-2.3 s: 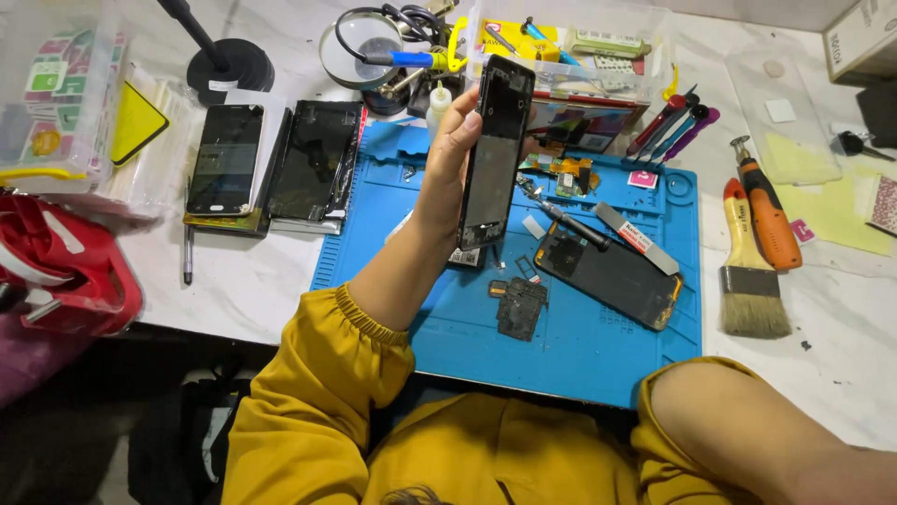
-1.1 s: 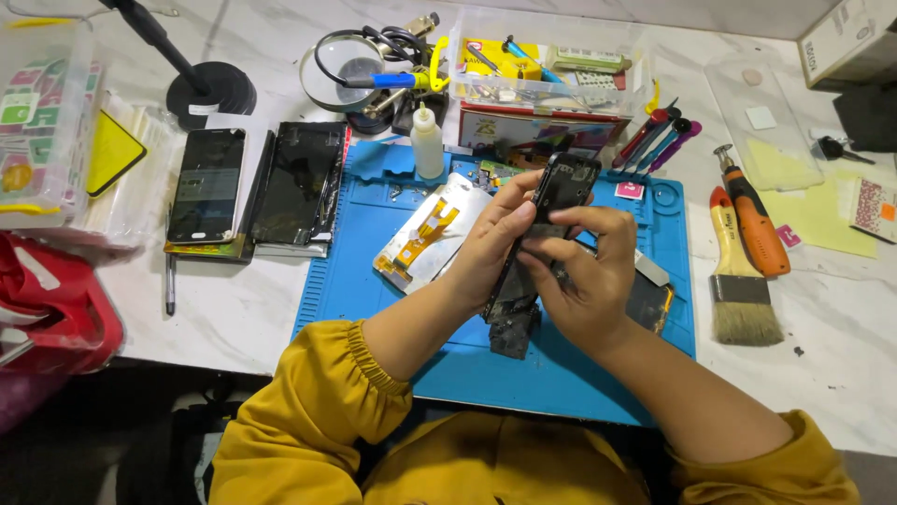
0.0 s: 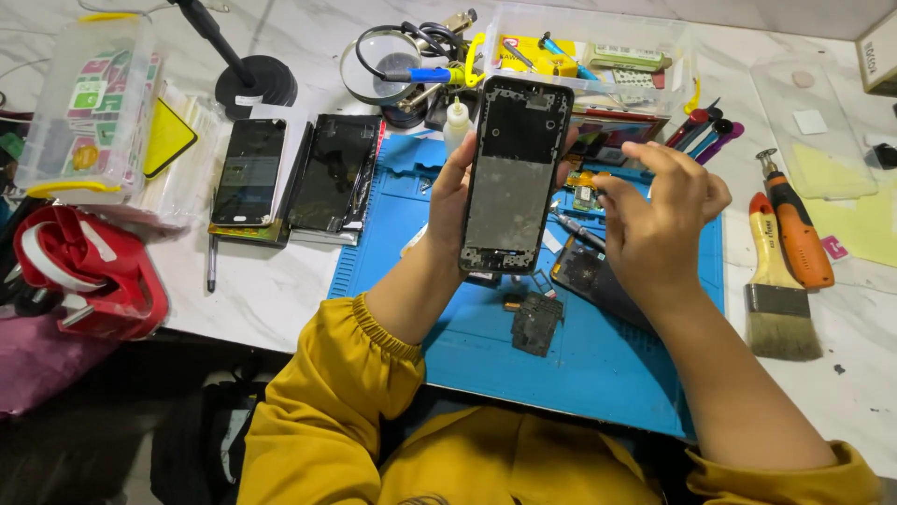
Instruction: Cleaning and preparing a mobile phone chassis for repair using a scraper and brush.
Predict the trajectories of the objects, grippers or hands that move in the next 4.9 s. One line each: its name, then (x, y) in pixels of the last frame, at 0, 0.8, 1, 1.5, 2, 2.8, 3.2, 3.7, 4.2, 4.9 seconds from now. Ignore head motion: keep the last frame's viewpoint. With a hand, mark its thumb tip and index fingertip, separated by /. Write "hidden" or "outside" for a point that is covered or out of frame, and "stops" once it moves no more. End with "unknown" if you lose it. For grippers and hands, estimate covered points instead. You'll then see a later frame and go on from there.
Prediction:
black phone chassis: (514, 175) (539, 205) (542, 208) (505, 173) (506, 170) (521, 186) stops
silver and black precision knife: (582, 233) (578, 232) (578, 232) (577, 232) (560, 237) hidden hidden hidden hidden hidden
left hand: (475, 133)/(552, 111) (511, 177)/(527, 142) (517, 182)/(530, 146) (469, 138)/(501, 108) (468, 131)/(517, 107) (485, 157)/(506, 114) (481, 151)/(507, 108) (480, 150)/(513, 113) stops
right hand: (605, 189)/(601, 200) (520, 269)/(527, 272) (521, 269)/(532, 274) (581, 231)/(592, 221) (564, 247)/(553, 208) (530, 279)/(500, 233) (526, 296)/(493, 248) stops

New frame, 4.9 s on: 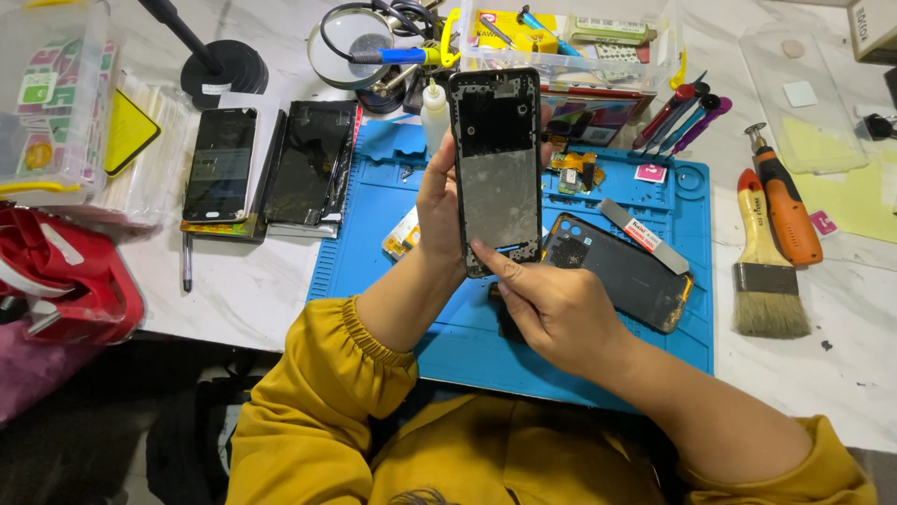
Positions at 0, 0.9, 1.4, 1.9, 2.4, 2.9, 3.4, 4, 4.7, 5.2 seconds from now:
black phone chassis: (498, 168) (499, 170) (501, 171) (497, 169) (491, 165) (491, 167) (493, 169) (515, 182) stops
left hand: (456, 137)/(489, 95) (459, 139)/(493, 93) (457, 140)/(481, 91) (455, 134)/(493, 91) (452, 134)/(476, 87) (450, 132)/(471, 84) (453, 131)/(473, 85) (475, 131)/(547, 121) (478, 132)/(552, 127) (473, 138)/(528, 119)

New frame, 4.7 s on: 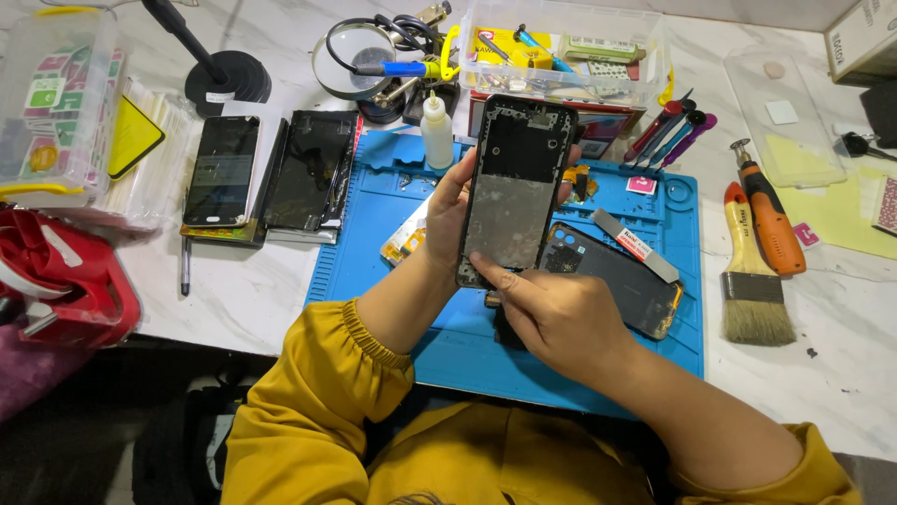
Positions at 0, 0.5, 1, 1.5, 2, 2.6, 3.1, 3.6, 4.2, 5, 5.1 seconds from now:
left hand: (479, 143)/(551, 140) (475, 149)/(527, 131) (472, 150)/(518, 125) (481, 146)/(520, 123) (482, 140)/(518, 121) (480, 147)/(513, 125) stops
right hand: (509, 288)/(468, 253) (509, 284)/(471, 249) (510, 283)/(474, 247) (525, 264)/(497, 224) (522, 272)/(494, 259) (527, 272)/(478, 252) (531, 273)/(475, 250) (544, 258)/(499, 225) (530, 273)/(475, 248) (568, 232)/(533, 198) (586, 211)/(568, 176)

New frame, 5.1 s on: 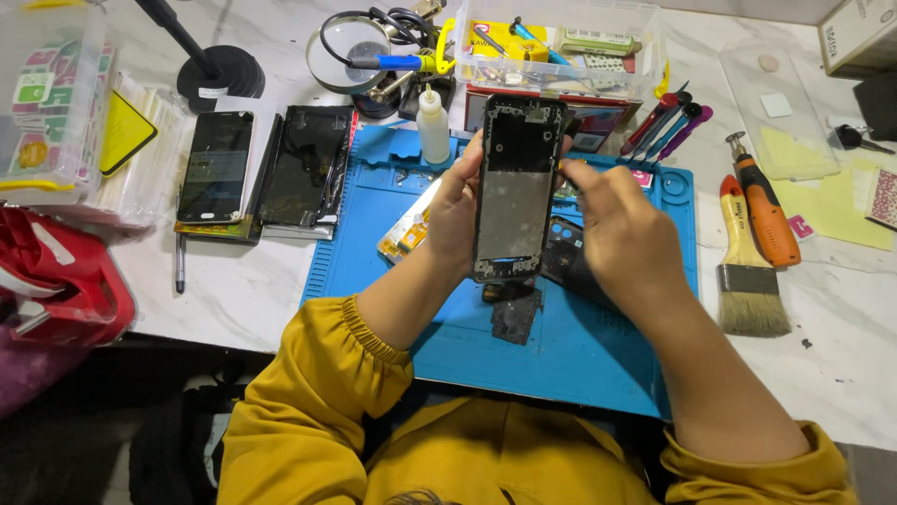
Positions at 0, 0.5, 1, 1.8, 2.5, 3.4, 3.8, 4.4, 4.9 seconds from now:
black phone chassis: (517, 188) (510, 189) (519, 193) (544, 231) stops
flat metal scraper with red and white label: (635, 231) (638, 194) (641, 164) (574, 210) (560, 222) (512, 263) (560, 227) stops
left hand: (481, 146)/(514, 123) (478, 136)/(504, 118) (490, 139)/(532, 125) (527, 176)/(558, 165) (508, 163)/(551, 174) (517, 154)/(555, 158) (521, 166)/(574, 177) (521, 164)/(578, 174) (523, 170)/(571, 177)
right hand: (585, 204)/(567, 169) (597, 243)/(597, 222) (631, 189)/(641, 187) (554, 215)/(564, 214) (541, 226)/(545, 228) (497, 261)/(504, 266) (543, 231)/(550, 234) (544, 236)/(553, 241) (538, 231)/(543, 238)

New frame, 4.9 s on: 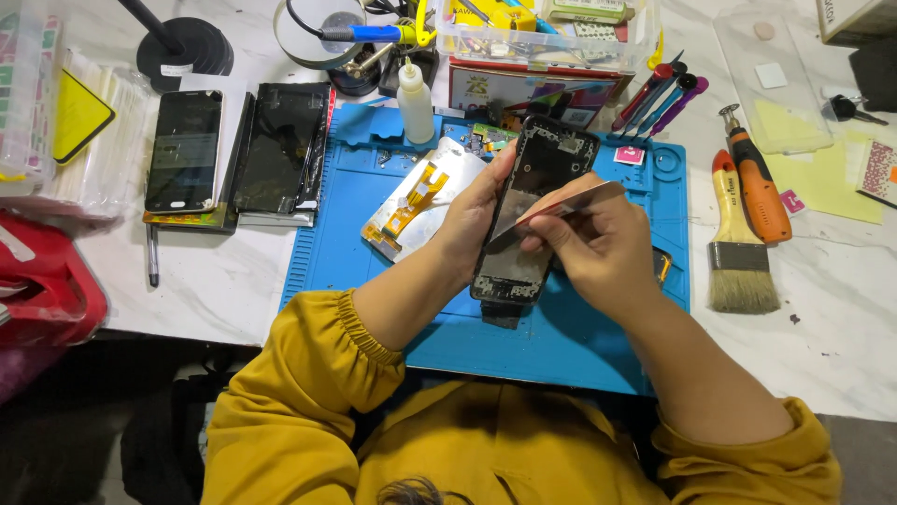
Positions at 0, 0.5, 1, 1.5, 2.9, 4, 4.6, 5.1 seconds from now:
flat metal scraper with red and white label: (554, 215) (547, 224) (526, 241) (533, 235) (494, 266) (497, 267) (518, 253) (524, 250)
left hand: (511, 152)/(562, 159) (510, 140)/(570, 156) (511, 143)/(571, 161) (511, 139)/(569, 152) (520, 149)/(561, 151) (525, 148)/(566, 148) (509, 140)/(557, 139) (512, 145)/(552, 136)
right hand: (527, 217)/(532, 224) (519, 226)/(525, 234) (509, 234)/(515, 243) (507, 236)/(513, 246) (477, 277)/(480, 282) (483, 265)/(492, 274) (498, 255)/(506, 250) (502, 249)/(510, 256)

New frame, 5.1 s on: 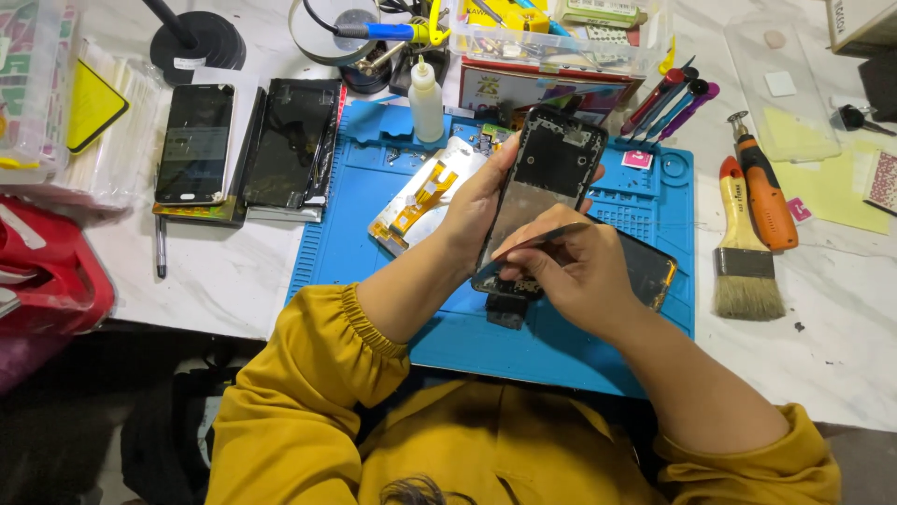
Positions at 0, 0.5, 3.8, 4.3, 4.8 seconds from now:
black phone chassis: (538, 203) (547, 215) (492, 165) (477, 160) (509, 158)
flat metal scraper with red and white label: (530, 248) (531, 252) hidden hidden (815, 252)
left hand: (520, 144)/(560, 135) (539, 156)/(575, 143) (457, 111)/(497, 109) (450, 100)/(493, 104) (472, 96)/(533, 83)

